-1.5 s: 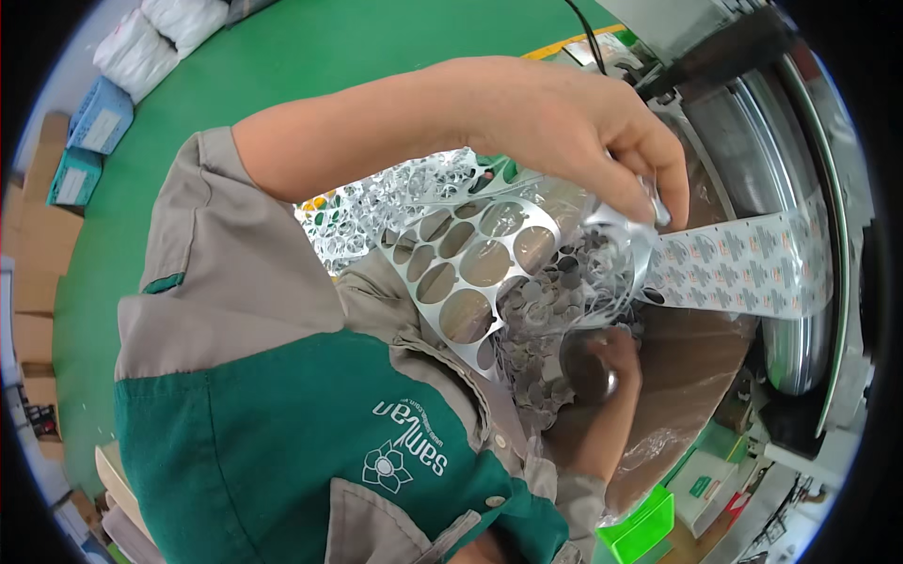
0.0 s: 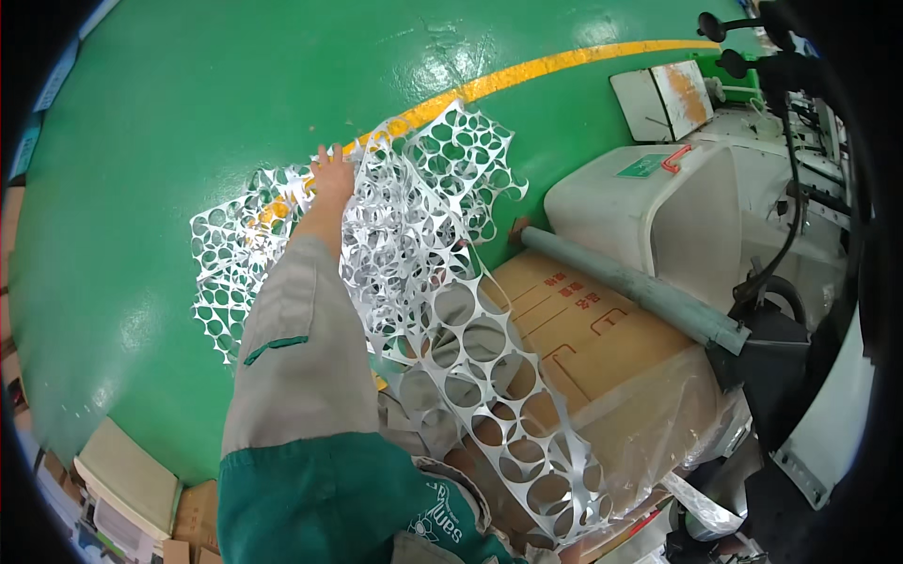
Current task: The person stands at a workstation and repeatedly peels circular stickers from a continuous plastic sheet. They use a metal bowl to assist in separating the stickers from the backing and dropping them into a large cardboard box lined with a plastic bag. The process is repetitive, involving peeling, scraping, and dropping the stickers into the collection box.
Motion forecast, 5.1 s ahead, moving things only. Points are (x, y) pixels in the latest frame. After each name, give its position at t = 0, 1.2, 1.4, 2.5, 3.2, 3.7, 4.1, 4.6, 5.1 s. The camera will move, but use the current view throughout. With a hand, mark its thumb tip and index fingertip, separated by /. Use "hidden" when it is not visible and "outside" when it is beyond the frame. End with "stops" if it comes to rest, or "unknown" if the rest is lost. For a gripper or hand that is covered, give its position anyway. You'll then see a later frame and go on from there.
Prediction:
stainless steel bowl: hidden hidden hidden hidden hidden hidden hidden (646, 502) outside
long perforated foil sticker sheet: (444, 303) (455, 314) (454, 313) (444, 336) (445, 335) (441, 346) (444, 360) (493, 460) outside
round foil sticker: hidden hidden hidden hidden hidden hidden (487, 240) (542, 371) outside
left hand: (346, 175)/(347, 172) (323, 175)/(324, 166) (363, 187)/(356, 159) (247, 205)/(234, 208) (486, 238)/(484, 235) (449, 250)/(447, 249) (480, 233)/(476, 236) (527, 372)/(553, 342) outside
right hand: (569, 467)/(576, 463) (598, 447)/(607, 439) (590, 461)/(599, 452) (554, 442)/(562, 435) (588, 470)/(596, 465) (550, 503)/(555, 501) (563, 496)/(571, 492) (640, 513)/(663, 504) outside

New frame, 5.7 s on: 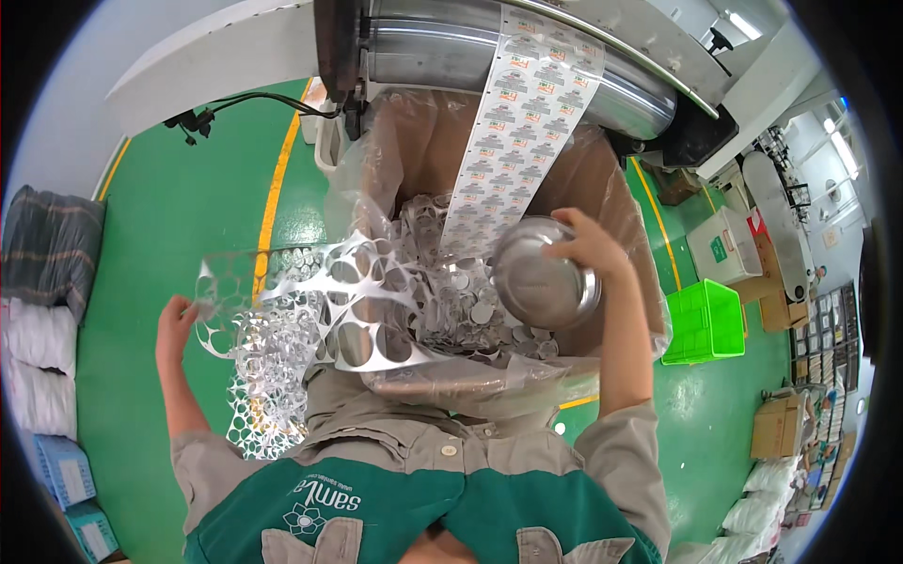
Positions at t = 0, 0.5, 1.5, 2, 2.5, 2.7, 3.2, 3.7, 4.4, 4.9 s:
stainless steel bowl: (545, 274) (514, 316) (497, 252) (527, 294) (497, 249) (515, 304) (512, 283) (507, 260) (494, 237) (503, 234)
long perforated foil sticker sheet: (353, 289) (407, 283) (418, 275) (357, 263) (378, 243) (390, 254) (288, 308) (406, 319) (415, 274) (408, 264)
left hand: (193, 310)/(188, 310) (429, 209)/(427, 186) (360, 213)/(376, 207) (183, 139)/(189, 109) (233, 134)/(248, 126) (253, 113)/(268, 114) unknown
right hand: (550, 250)/(557, 214) (507, 297)/(515, 292) (488, 238)/(487, 215) (497, 306)/(504, 291) (518, 236)/(520, 244) (508, 287)/(509, 276) (486, 271)/(495, 257) (495, 254)/(499, 227) (548, 188)/(523, 180) (543, 203)/(526, 192)

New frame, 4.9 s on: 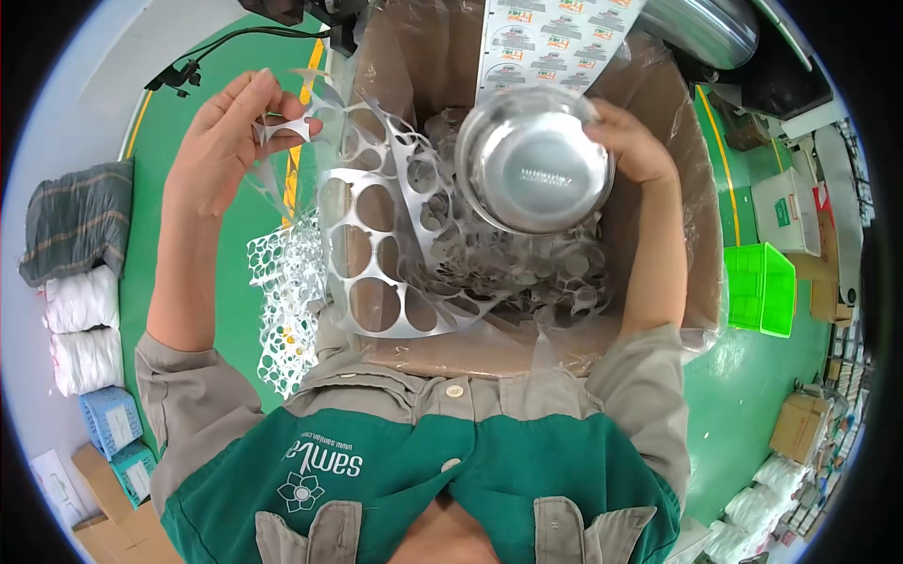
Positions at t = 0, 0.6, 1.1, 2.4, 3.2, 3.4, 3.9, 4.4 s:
stainless steel bowl: (535, 161) (550, 228) (566, 245) (520, 114) (521, 138) (539, 233) (535, 109) (562, 194)
long perforated foil sticker sheet: (381, 211) (387, 185) (383, 169) (402, 231) (388, 221) (351, 193) (396, 223) (435, 181)
left hand: (262, 77)/(281, 105) (271, 100)/(279, 118) (284, 88)/(296, 102) (373, 190)/(405, 155) (244, 71)/(265, 46) (69, 119)/(66, 95) (366, 190)/(379, 133) (417, 111)/(426, 106)
right hand: (587, 127)/(567, 110) (542, 215)/(537, 193) (546, 232)/(560, 218) (560, 106)/(553, 85) (614, 105)/(580, 97) (544, 196)/(560, 185) (637, 110)/(595, 82) (554, 166)/(566, 142)

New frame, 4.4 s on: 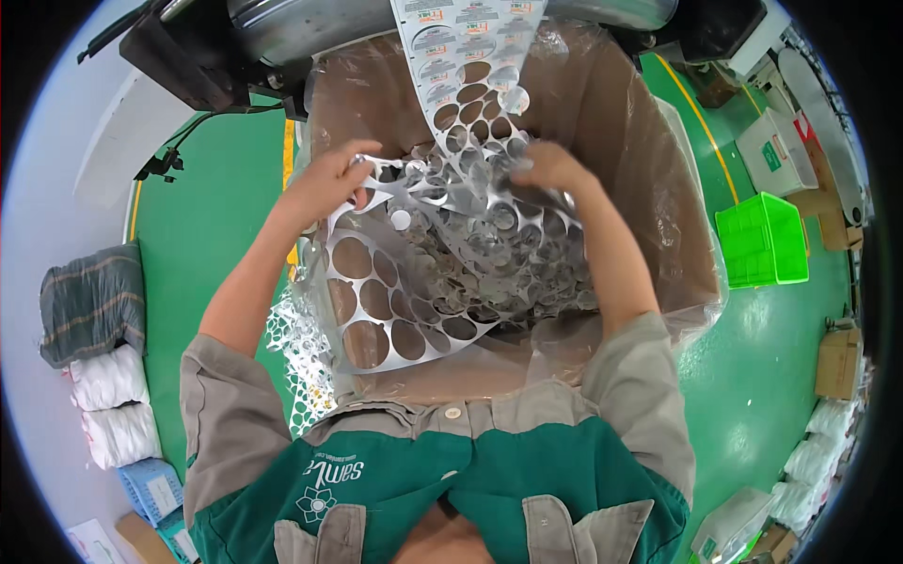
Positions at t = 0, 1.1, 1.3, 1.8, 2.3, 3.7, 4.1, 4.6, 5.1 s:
stainless steel bowl: (533, 204) (520, 235) (525, 211) (536, 225) (453, 214) (480, 221) (549, 261) (438, 216) (541, 244)
long perforated foil sticker sheet: (402, 226) (383, 222) (383, 226) (400, 237) (335, 258) (363, 259) (383, 252) (328, 229) (355, 258)
left hand: (368, 166)/(378, 158) (333, 166)/(336, 144) (338, 179)/(341, 154) (320, 184)/(330, 160) (78, 208)/(75, 156) (268, 212)/(290, 195) (287, 207)/(299, 188) (178, 165)/(180, 132) (324, 258)/(319, 188)
right hand: (519, 179)/(525, 153) (508, 219)/(521, 195) (507, 189)/(503, 170) (527, 193)/(544, 170) (487, 176)/(490, 169) (507, 179)/(483, 158) (535, 236)/(544, 224) (492, 152)/(470, 156) (515, 226)/(529, 211)

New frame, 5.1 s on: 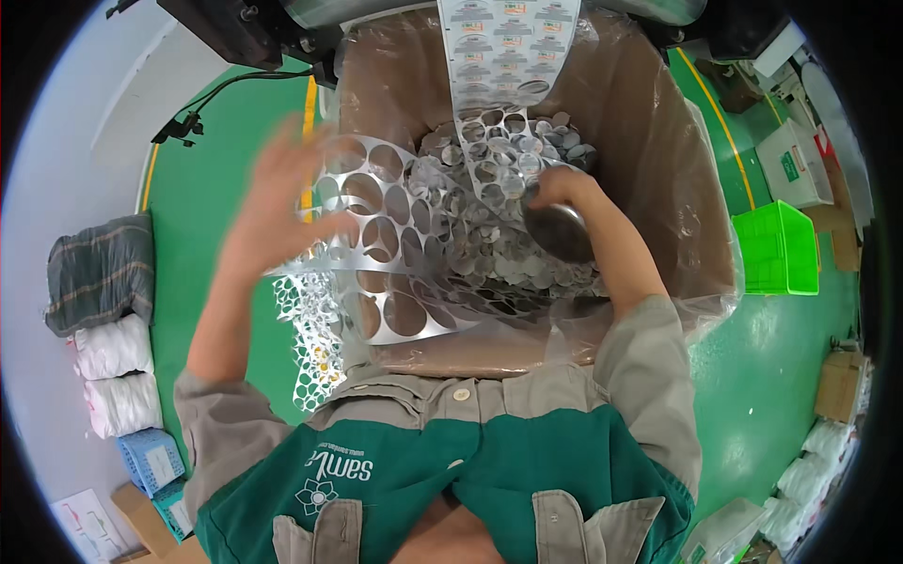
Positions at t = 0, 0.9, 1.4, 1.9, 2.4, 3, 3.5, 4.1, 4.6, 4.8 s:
stainless steel bowl: (559, 226) (480, 101) (597, 214) (542, 207) (491, 130) (563, 222) (535, 214) (527, 96) (495, 116) (460, 177)
long perforated foil sticker sheet: (378, 219) (408, 263) (385, 184) (424, 193) (379, 196) (399, 218) (402, 198) (422, 216) (411, 208) (352, 200)
left hand: (345, 218)/(346, 145) (389, 250)/(410, 227) (300, 109)/(317, 103) (396, 161)/(404, 156) (259, 113)/(284, 93) (334, 191)/(351, 136) (309, 159)/(340, 146) (390, 205)/(380, 187) (338, 170)/(341, 160) (179, 120)/(200, 110)
right hand: (535, 206)/(548, 192) (598, 49)/(560, 31) (546, 229)/(551, 201) (564, 176)/(566, 176) (573, 88)/(535, 90) (542, 201)/(548, 183) (520, 188)/(535, 175) (589, 114)/(569, 110) (542, 93)/(527, 88) (543, 127)/(527, 122)

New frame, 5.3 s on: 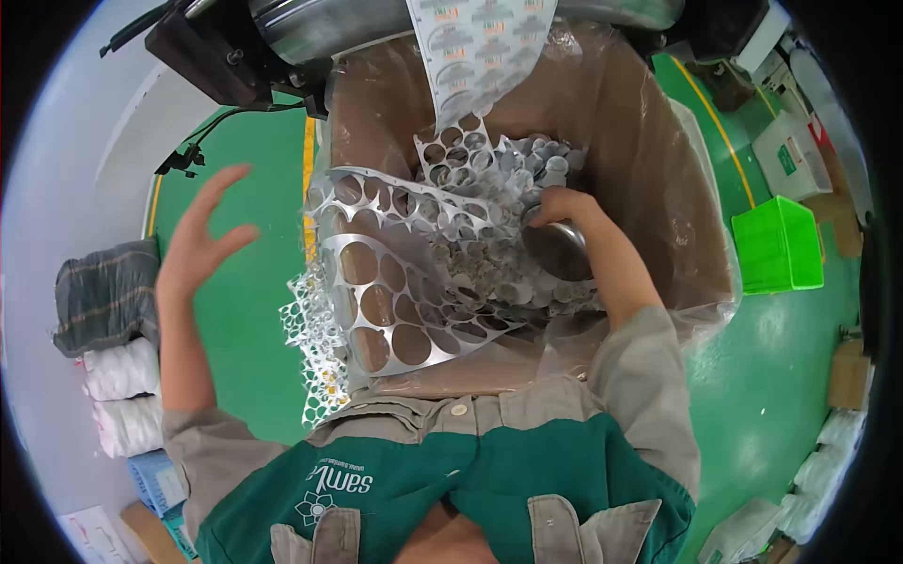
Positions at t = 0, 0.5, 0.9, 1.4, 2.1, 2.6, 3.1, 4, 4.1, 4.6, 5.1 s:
stainless steel bowl: (557, 245) (494, 119) (563, 253) (554, 250) (554, 250) (535, 189) (528, 229) (545, 210) (512, 185) (560, 222) (528, 158)
long perforated foil sticker sheet: (395, 226) (397, 223) (417, 240) (433, 235) (345, 239) (407, 217) (431, 234) (380, 187) (369, 186) (345, 266) (431, 226)
left hand: (261, 247)/(249, 178) (342, 188)/(375, 159) (356, 214)/(391, 197) (406, 241)/(403, 199) (146, 183)/(155, 158) (371, 224)/(374, 164) (401, 213)/(393, 204) (243, 149)/(270, 139) (247, 157)/(276, 152) (70, 299)/(59, 284) (418, 265)/(427, 212)
right hand: (535, 227)/(550, 216) (569, 91)/(535, 96) (542, 238)/(546, 221) (539, 213)/(556, 202) (533, 218)/(543, 200) (550, 163)/(543, 149) (530, 189)/(546, 184) (536, 186)/(538, 180) (538, 139)/(524, 143) (536, 188)/(546, 182) (563, 151)/(555, 149)

